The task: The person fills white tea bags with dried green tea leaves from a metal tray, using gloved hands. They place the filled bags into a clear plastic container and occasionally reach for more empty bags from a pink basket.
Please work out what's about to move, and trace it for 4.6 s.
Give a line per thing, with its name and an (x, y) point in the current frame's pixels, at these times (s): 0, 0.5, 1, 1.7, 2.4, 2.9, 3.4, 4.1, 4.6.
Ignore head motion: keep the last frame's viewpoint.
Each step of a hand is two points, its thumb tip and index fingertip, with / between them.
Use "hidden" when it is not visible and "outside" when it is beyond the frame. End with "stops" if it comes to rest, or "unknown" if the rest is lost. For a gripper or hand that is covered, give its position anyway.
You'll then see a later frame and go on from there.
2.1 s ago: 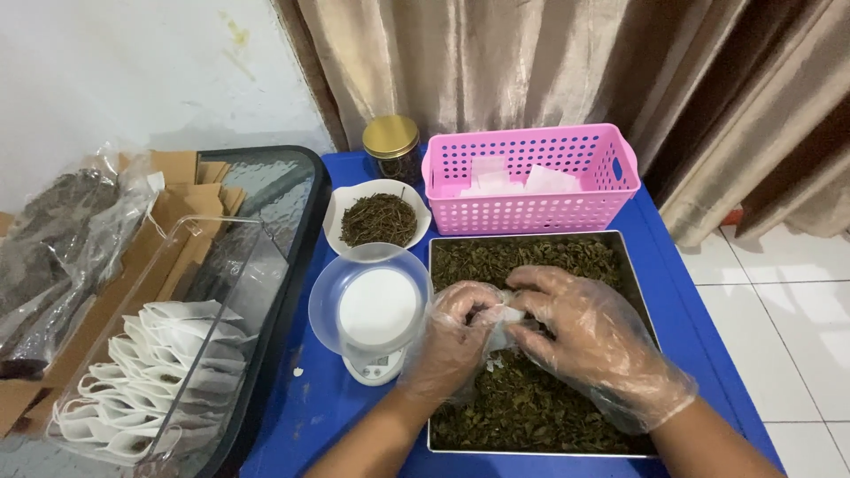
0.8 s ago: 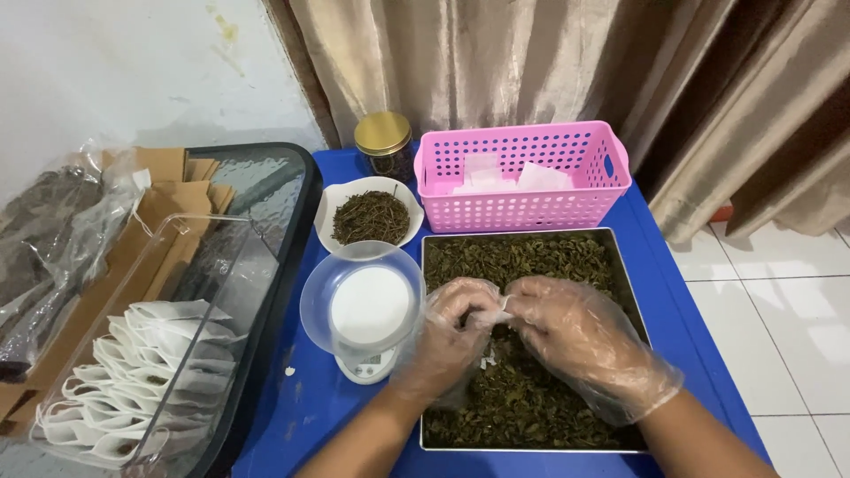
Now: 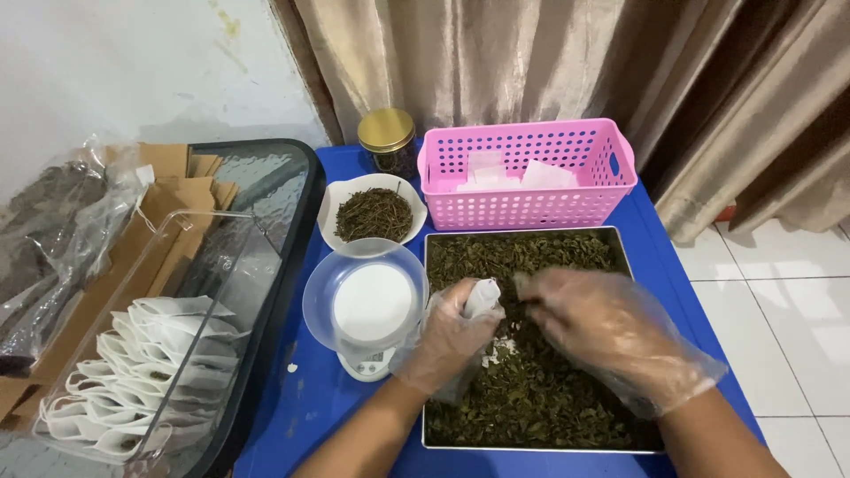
white tea bag: (482, 299) (477, 296) (483, 300) (496, 315) (496, 314) (502, 320) (499, 316) stops
left hand: (501, 319)/(498, 306) (499, 307)/(493, 293) (505, 315)/(497, 300) (518, 326)/(511, 307) (518, 325)/(510, 304) (516, 338)/(511, 311) (520, 327)/(508, 318) stops
right hand: (533, 321)/(523, 301) (544, 330)/(532, 329) (532, 294)/(518, 278) (520, 310)/(513, 288) (525, 304)/(516, 295) (538, 307)/(511, 282) (536, 299)/(512, 278) (532, 303)/(504, 278) (527, 298)/(509, 287)

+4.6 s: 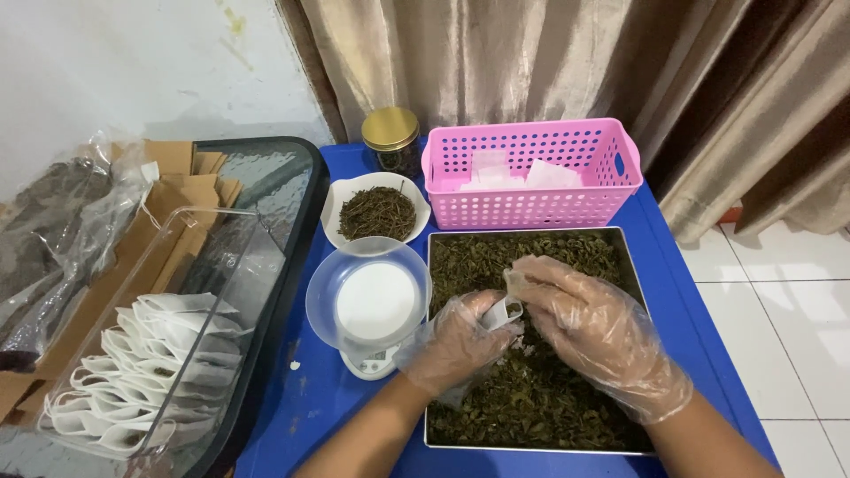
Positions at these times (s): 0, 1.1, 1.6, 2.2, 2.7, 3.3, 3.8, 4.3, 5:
left hand: (523, 326)/(518, 311) (523, 324)/(520, 309) (514, 333)/(517, 298) (498, 305)/(502, 298) (519, 326)/(513, 297) (511, 316)/(509, 296) (507, 322)/(511, 300) (516, 337)/(506, 312) (528, 335)/(519, 308)
right hand: (533, 297)/(515, 287) (543, 318)/(507, 306) (525, 321)/(511, 316) (516, 324)/(504, 317) (526, 308)/(516, 310) (531, 302)/(523, 301) (543, 353)/(546, 345) (544, 290)/(540, 285) (537, 300)/(525, 289)

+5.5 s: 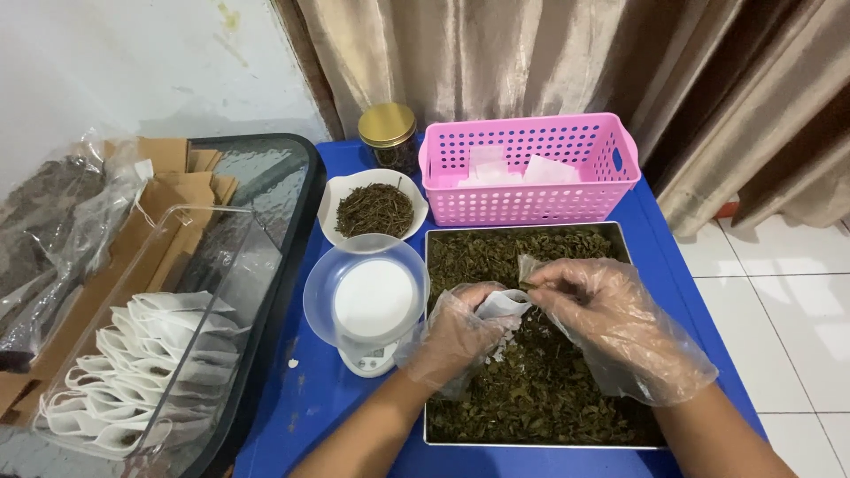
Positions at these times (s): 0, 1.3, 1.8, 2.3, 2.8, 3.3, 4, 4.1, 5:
white tea bag: (502, 307) (494, 294) (488, 299) (487, 295) (499, 305) (500, 310) stops
left hand: (521, 329)/(514, 305) (508, 314)/(506, 293) (498, 306)/(495, 285) (509, 314)/(503, 292) (511, 327)/(512, 288) (509, 330)/(511, 294) (512, 335)/(527, 302) (515, 334)/(529, 302) (521, 331)/(520, 300)
right hand: (535, 294)/(521, 288) (538, 290)/(529, 274) (543, 333)/(536, 324) (530, 290)/(532, 285) (540, 280)/(535, 269) (535, 290)/(526, 284) (519, 309)/(512, 306) (518, 311)/(512, 306) (526, 303)/(519, 304)

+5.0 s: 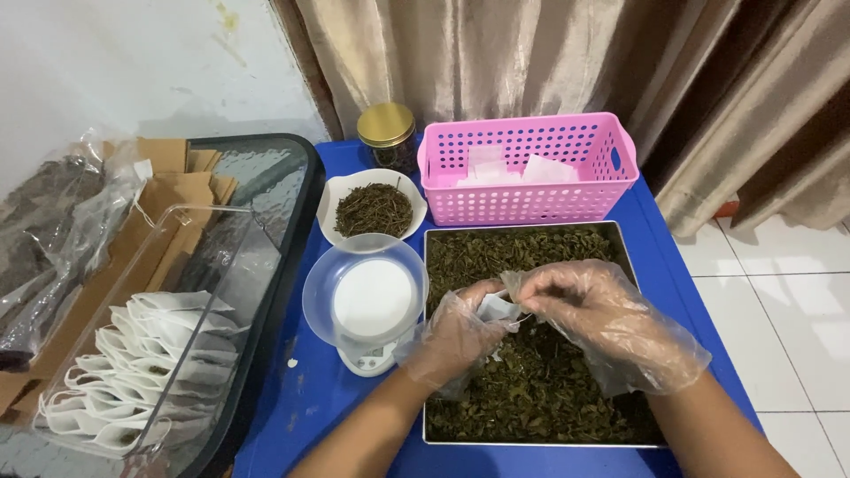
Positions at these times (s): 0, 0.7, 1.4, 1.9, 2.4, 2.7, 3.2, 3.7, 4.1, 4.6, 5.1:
white tea bag: (498, 311) (503, 315) (501, 313) (510, 300) (492, 304) (493, 304) (499, 297) (498, 304) (498, 290) (495, 293) (494, 300)
left hand: (519, 330)/(518, 299) (520, 339)/(522, 308) (518, 329)/(522, 301) (502, 307)/(505, 292) (499, 296)/(499, 295) (501, 298)/(502, 295) (511, 314)/(507, 286) (515, 317)/(504, 294) (513, 316)/(502, 286) stops
right hand: (524, 302)/(517, 303) (520, 295)/(513, 291) (514, 303)/(508, 301) (526, 293)/(518, 290) (507, 322)/(498, 318) (516, 317)/(503, 314) (523, 298)/(514, 299) (522, 297)/(508, 291) (528, 291)/(515, 272) (522, 299)/(512, 271) (517, 303)/(508, 288)

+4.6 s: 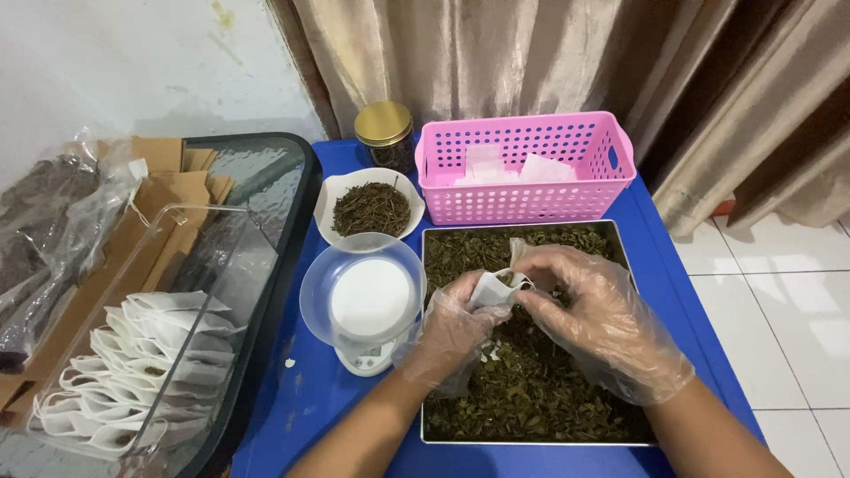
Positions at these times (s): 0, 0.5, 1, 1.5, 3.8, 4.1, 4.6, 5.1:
white tea bag: (494, 292) (493, 300) (494, 307) (497, 296) (364, 292) stops
left hand: (512, 311)/(501, 281) (512, 310)/(504, 283) (504, 316)/(502, 289) (511, 323)/(505, 293) (513, 356)/(529, 332) (519, 363)/(521, 366) (520, 387)/(527, 381) (514, 365)/(517, 363)
right hand: (521, 299)/(511, 271) (516, 302)/(507, 288) (515, 311)/(507, 297) (544, 276)/(535, 247) (386, 271)/(372, 272) (465, 300)/(458, 295) (534, 332)/(531, 301) (545, 333)/(548, 311)

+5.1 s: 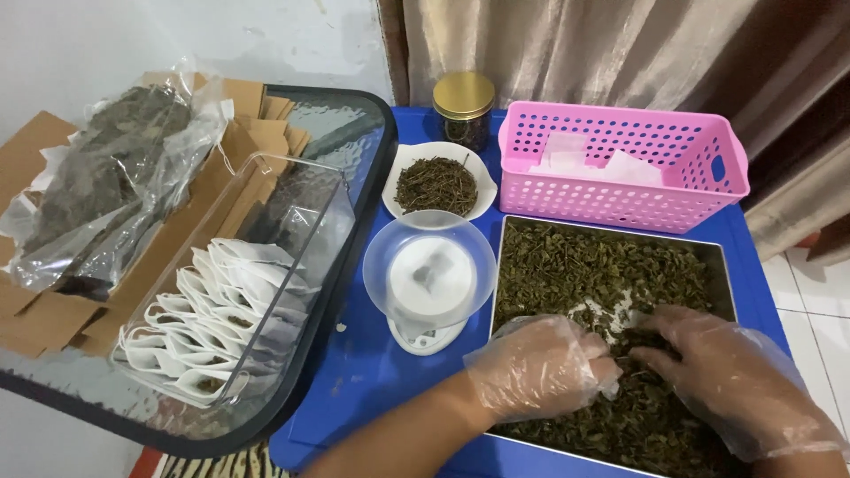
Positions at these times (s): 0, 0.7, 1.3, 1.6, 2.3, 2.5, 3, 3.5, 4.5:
left hand: (593, 376)/(595, 374) (582, 377)/(588, 380) (585, 369)/(597, 364) (592, 395)/(598, 364) (585, 362)/(591, 342) (593, 372)/(588, 349) (594, 349)/(585, 338) (590, 361)/(597, 352) (571, 355)/(590, 365)
right hand: (632, 349)/(633, 325) (634, 348)/(635, 321) (635, 348)/(630, 319) (647, 337)/(635, 297) (643, 356)/(627, 299) (654, 323)/(642, 278) (642, 351)/(619, 306) (643, 354)/(617, 323) (642, 330)/(623, 303)

